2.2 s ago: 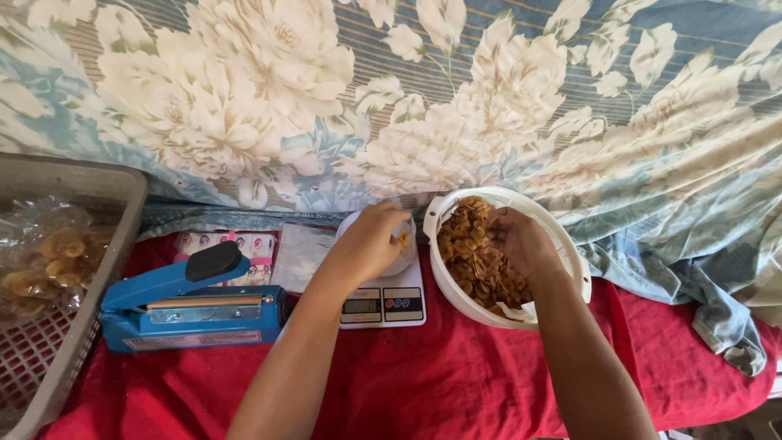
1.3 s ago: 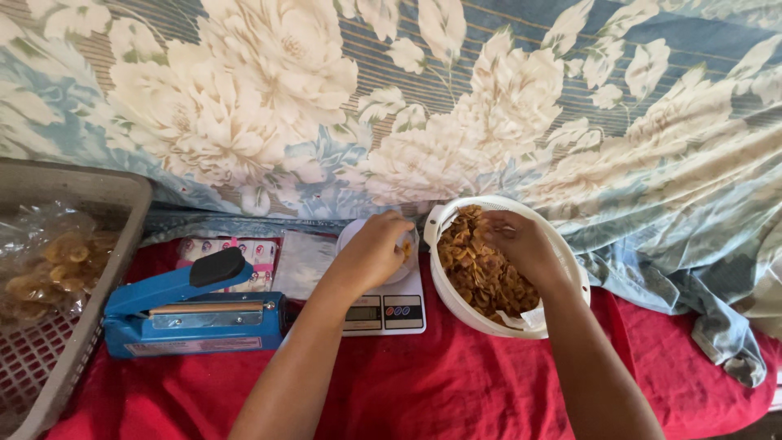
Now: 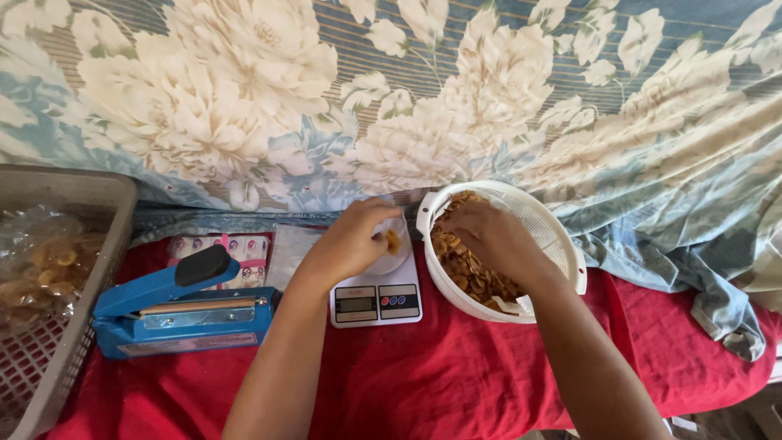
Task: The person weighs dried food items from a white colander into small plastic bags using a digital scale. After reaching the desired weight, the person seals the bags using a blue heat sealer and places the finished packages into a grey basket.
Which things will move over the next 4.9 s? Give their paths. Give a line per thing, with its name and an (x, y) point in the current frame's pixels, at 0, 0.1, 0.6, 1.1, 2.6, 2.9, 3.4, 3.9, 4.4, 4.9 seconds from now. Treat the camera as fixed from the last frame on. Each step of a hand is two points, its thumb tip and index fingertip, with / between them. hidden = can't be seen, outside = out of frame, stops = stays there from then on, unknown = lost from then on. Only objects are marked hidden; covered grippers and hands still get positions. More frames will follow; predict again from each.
golden dried chip: hidden hidden hidden hidden (450, 218) (459, 210) (399, 222) (395, 226) (408, 229) hidden
left hand: (382, 239)/(399, 212) (384, 239)/(400, 211) (394, 250)/(407, 223) (382, 242)/(399, 215) (388, 247)/(402, 221) (390, 247)/(402, 221) (393, 256)/(398, 227) (390, 241)/(398, 231) (387, 241)/(399, 224) (379, 236)/(392, 210)
right hand: (456, 234)/(444, 224) (467, 240)/(455, 236) (446, 234)/(442, 223) (458, 242)/(461, 235) (462, 216)/(452, 211) (472, 208)/(463, 205) (410, 228)/(401, 214) (405, 236)/(394, 221) (417, 230)/(412, 221) (476, 256)/(494, 223)

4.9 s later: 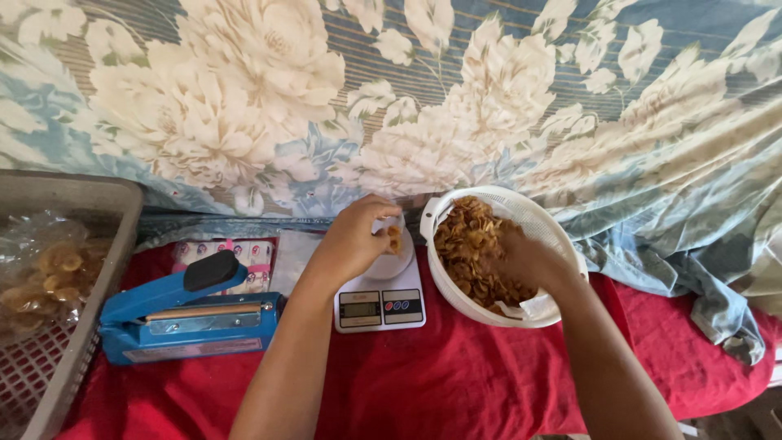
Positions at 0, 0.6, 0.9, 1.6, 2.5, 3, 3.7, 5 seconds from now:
small clear plastic bag of chips: (391, 236) (398, 240) (400, 240) (399, 240) (400, 241) (400, 242) (405, 248) (400, 243)
left hand: (385, 237)/(398, 212) (389, 239)/(403, 214) (389, 239)/(404, 213) (388, 239)/(402, 214) (392, 245)/(410, 221) (392, 242)/(408, 218) (403, 253)/(412, 224) (391, 244)/(406, 222)
right hand: (479, 259)/(496, 227) (489, 223)/(491, 215) (486, 244)/(481, 239) (506, 285)/(503, 283) (461, 237)/(445, 224) (495, 259)/(491, 256) (424, 240)/(413, 229) (477, 249)/(478, 248)

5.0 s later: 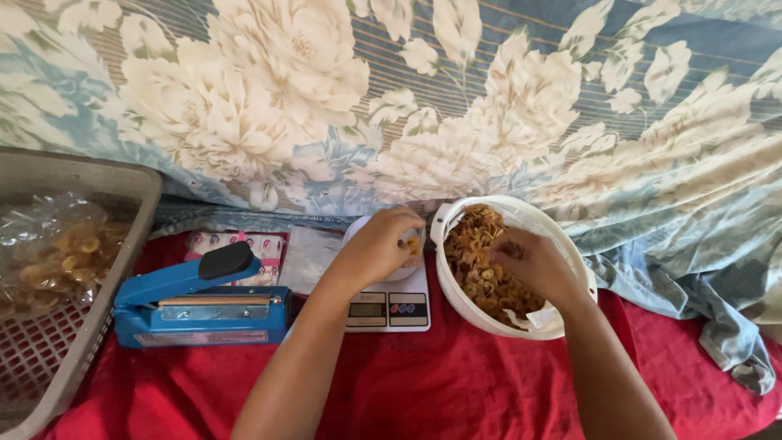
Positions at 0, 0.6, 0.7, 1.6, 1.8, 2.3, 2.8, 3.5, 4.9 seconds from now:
small clear plastic bag of chips: (413, 246) (411, 254) (412, 252) (394, 241) (386, 248) (380, 246) (386, 246) (387, 248) (369, 244)
left hand: (404, 247)/(420, 225) (408, 259)/(421, 247) (401, 246)/(423, 234) (384, 252)/(397, 249) (374, 229)/(379, 225) (342, 248)/(346, 242) (344, 248)/(348, 233) (356, 262)/(364, 230) (336, 236)/(323, 219)
right hand: (489, 255)/(491, 254) (433, 253)/(419, 243) (434, 256)/(425, 251) (424, 260)/(404, 253) (429, 263)/(403, 257) (437, 261)/(414, 253) (447, 269)/(432, 266) (429, 266)/(413, 232) (382, 259)/(399, 233)

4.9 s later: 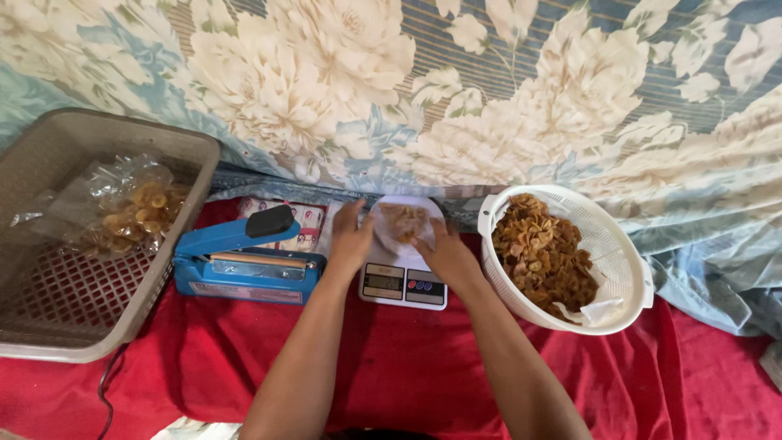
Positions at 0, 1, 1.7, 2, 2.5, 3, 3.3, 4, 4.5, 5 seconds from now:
small clear plastic bag of chips: (404, 225) (417, 227) (435, 240) (427, 237) (426, 231) (430, 229) stops
golden dried chip: hidden hidden (466, 210) (435, 216) hidden hidden hidden hidden hidden hidden
left hand: (373, 213)/(362, 196) (408, 218)/(420, 207) (430, 229)/(450, 214) (418, 230)/(439, 216) (420, 219)/(440, 200) (421, 214)/(442, 197) (423, 216)/(444, 199) (424, 217)/(442, 197) (427, 218)/(445, 202) (430, 222)/(448, 203)
right hand: (415, 240)/(435, 216) (528, 230)/(524, 220) (480, 213)/(476, 206) (449, 224)/(444, 215) (546, 215)/(539, 204) (530, 248)/(535, 234) (533, 237)/(528, 232) (535, 252)/(543, 248) (544, 248)/(535, 240) (535, 250)/(538, 247)

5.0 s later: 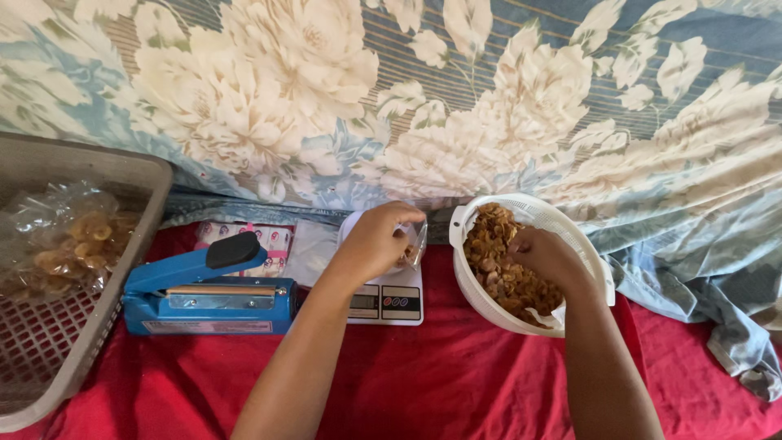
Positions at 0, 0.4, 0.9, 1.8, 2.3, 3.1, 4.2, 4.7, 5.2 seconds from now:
small clear plastic bag of chips: (411, 246) (411, 249) (394, 227) (382, 237) (384, 236) (385, 236) (385, 238) (383, 236) (390, 241)
left hand: (406, 239)/(422, 218) (405, 237)/(425, 215) (376, 215)/(393, 201) (368, 254)/(379, 252) (374, 256)/(381, 255) (372, 256)/(380, 255) (367, 252)/(377, 245) (363, 251)/(373, 242) (375, 259)/(386, 256)
right hand: (507, 258)/(510, 254) (435, 238)/(434, 229) (417, 230)/(403, 218) (428, 280)/(425, 276) (492, 247)/(484, 233) (502, 250)/(503, 241) (500, 261)/(499, 256) (404, 260)/(408, 251) (431, 272)/(427, 262)

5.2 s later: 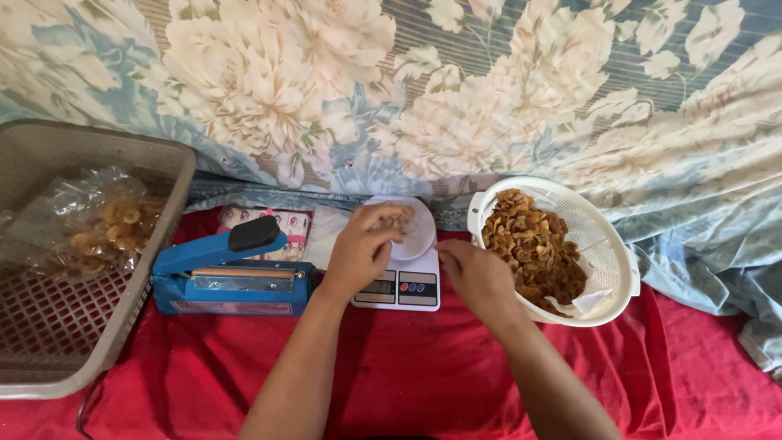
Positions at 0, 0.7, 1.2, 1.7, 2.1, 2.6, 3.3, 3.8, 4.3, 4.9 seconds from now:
small clear plastic bag of chips: (402, 225) (403, 226) (413, 278) (414, 254) (412, 221) (403, 222) (407, 220) (409, 233) (418, 245) (423, 239)
golden dried chip: hidden hidden hidden hidden hidden hidden hidden (532, 220) (489, 212) hidden
left hand: (387, 243)/(398, 240) (388, 241)/(393, 227) (399, 258)/(414, 251) (396, 233)/(411, 232) (393, 238)/(411, 231) (386, 251)/(406, 242) (393, 247)/(403, 226) (394, 240)/(404, 219) (408, 224)/(419, 212) (409, 218)/(419, 222)
right hand: (444, 257)/(439, 247) (420, 249)/(412, 233) (429, 288)/(438, 281) (439, 255)/(436, 252) (427, 246)/(421, 239) (441, 269)/(437, 268) (557, 212)/(542, 206) (545, 224)/(538, 216) (501, 215)/(500, 206) (458, 237)/(450, 234)

